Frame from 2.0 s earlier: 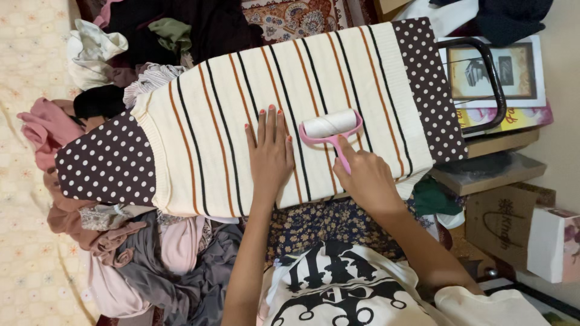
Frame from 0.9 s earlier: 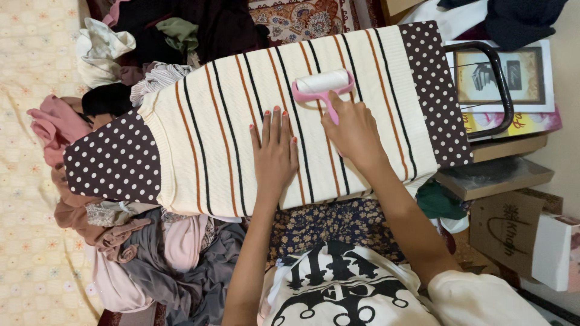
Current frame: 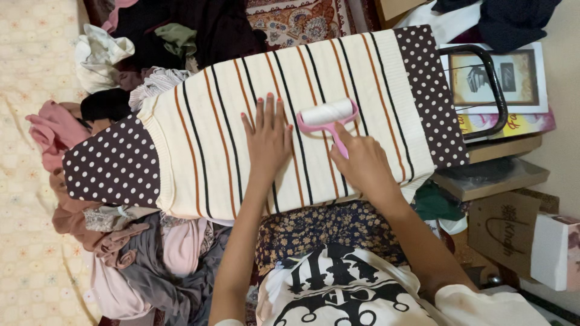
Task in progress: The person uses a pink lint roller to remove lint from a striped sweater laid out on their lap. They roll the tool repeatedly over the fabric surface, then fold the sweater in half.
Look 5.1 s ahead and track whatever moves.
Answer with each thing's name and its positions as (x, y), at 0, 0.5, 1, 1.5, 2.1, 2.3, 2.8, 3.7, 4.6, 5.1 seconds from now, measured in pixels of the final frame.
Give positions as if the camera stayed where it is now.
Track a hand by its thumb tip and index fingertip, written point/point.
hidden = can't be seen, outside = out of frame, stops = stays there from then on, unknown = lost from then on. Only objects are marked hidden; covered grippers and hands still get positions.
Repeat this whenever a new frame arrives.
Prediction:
pink lint roller: (328, 115) (317, 84) (314, 73) (318, 90) (315, 85) (310, 66) (314, 86) (307, 62) (308, 70) (309, 55)
left hand: (289, 125)/(278, 99) (283, 116)/(274, 90) stops
right hand: (335, 146)/(338, 124) (321, 111)/(326, 90) (318, 101)/(322, 80) (322, 119)/(328, 97) (320, 118)/(325, 94) (315, 94)/(319, 72) (318, 117)/(323, 94) (311, 92)/(315, 69) (311, 100)/(316, 79) (313, 79)/(318, 60)

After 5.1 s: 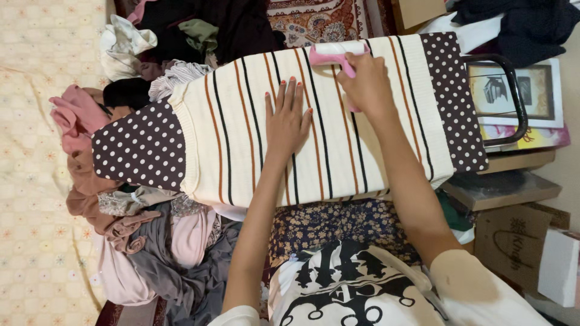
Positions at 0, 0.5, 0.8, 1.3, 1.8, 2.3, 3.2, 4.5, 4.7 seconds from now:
pink lint roller: (340, 52) (316, 53) (319, 70) (317, 57) (314, 55) (317, 70) (314, 58) (312, 62) (317, 89)
left hand: (309, 110)/(298, 85) (285, 98)/(267, 73) (285, 97)/(267, 74) (284, 96)/(267, 72) (283, 96)/(266, 72) (283, 96)/(266, 73) (282, 97)/(266, 72) (277, 97)/(266, 73) (277, 98)/(266, 75)
right hand: (342, 75)/(348, 56) (317, 80)/(324, 60) (322, 102)/(328, 78) (319, 85)/(324, 64) (317, 82)/(321, 61) (323, 102)/(327, 80) (318, 84)/(321, 64) (315, 91)/(320, 68) (321, 123)/(327, 98)

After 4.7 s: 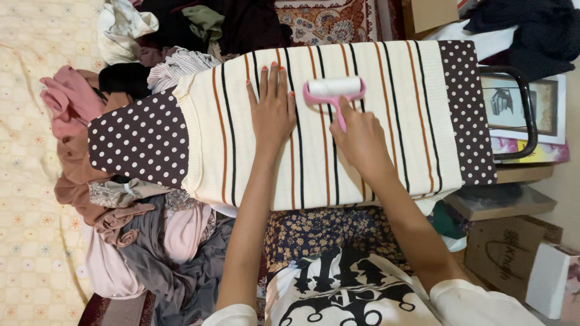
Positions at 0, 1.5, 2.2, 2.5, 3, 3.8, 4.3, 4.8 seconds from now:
pink lint roller: (334, 89) (333, 91) (331, 84) (328, 63) (327, 64) (326, 61) (329, 108) (328, 104)
left hand: (290, 94)/(281, 69) (290, 94)/(281, 67) (290, 95)/(280, 69) (289, 94)/(281, 69) (289, 95)/(280, 69) (287, 96)/(279, 70) (285, 108)/(277, 82) (284, 119)/(277, 92)
right hand: (336, 123)/(343, 98) (336, 126)/(341, 102) (333, 121)/(339, 95) (329, 94)/(335, 69) (326, 96)/(333, 72) (323, 93)/(332, 69) (329, 143)/(337, 118) (329, 139)/(336, 112)

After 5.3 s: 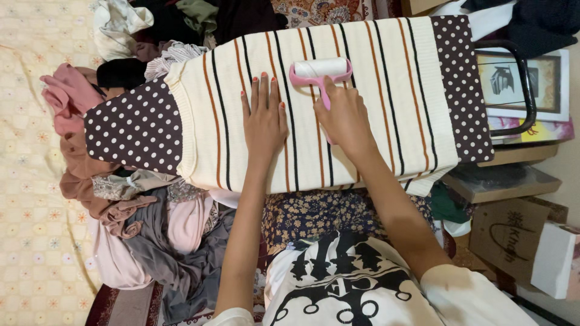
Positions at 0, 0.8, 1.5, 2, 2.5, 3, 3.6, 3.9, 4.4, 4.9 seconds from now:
pink lint roller: (321, 70) (321, 74) (320, 70) (321, 86) (324, 107) (320, 86) (319, 89) (327, 135) (323, 112) (324, 111)
right hand: (323, 103)/(329, 79) (320, 106)/(328, 83) (320, 103)/(327, 79) (323, 118)/(329, 93) (325, 143)/(332, 117) (319, 121)/(327, 96) (319, 121)/(326, 97) (330, 169)/(336, 142) (327, 144)/(333, 119) (324, 144)/(330, 120)

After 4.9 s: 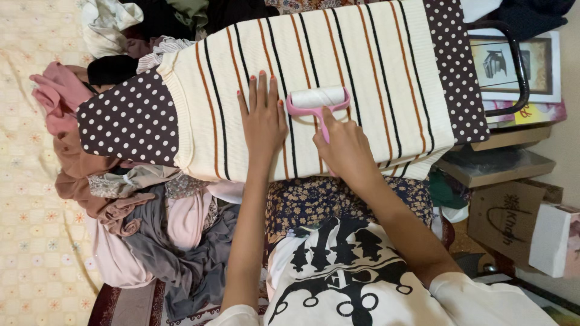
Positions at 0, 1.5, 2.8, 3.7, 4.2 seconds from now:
pink lint roller: (318, 100) (326, 131) (325, 127) (324, 134) (320, 99)
left hand: (279, 102)/(272, 77) (281, 111)/(275, 85) (281, 111)/(276, 85) (280, 110)/(274, 85) (277, 116)/(271, 91)
right hand: (320, 133)/(325, 109) (330, 161)/(333, 137) (329, 157)/(333, 132) (331, 163)/(333, 139) (323, 127)/(327, 107)

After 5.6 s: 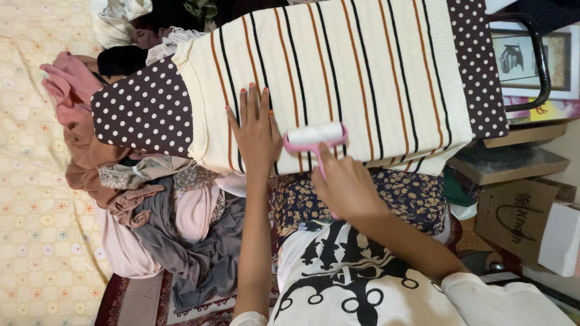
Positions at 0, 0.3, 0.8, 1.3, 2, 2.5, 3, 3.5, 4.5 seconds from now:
pink lint roller: (315, 137) (318, 151) (320, 162) (316, 145) (312, 129) (309, 125) (307, 113) (302, 80) (307, 115)
left hand: (270, 116)/(264, 89) (269, 114)/(264, 87) (269, 113)/(264, 87) (270, 114)/(264, 88) (250, 113)/(246, 85) stops
right hand: (318, 168)/(322, 145) (322, 182)/(329, 161) (322, 194)/(329, 173) (322, 176)/(327, 152) (316, 162)/(323, 135) (310, 158)/(317, 133) (311, 149)/(317, 125) (305, 112)/(309, 90) (313, 150)/(319, 126)

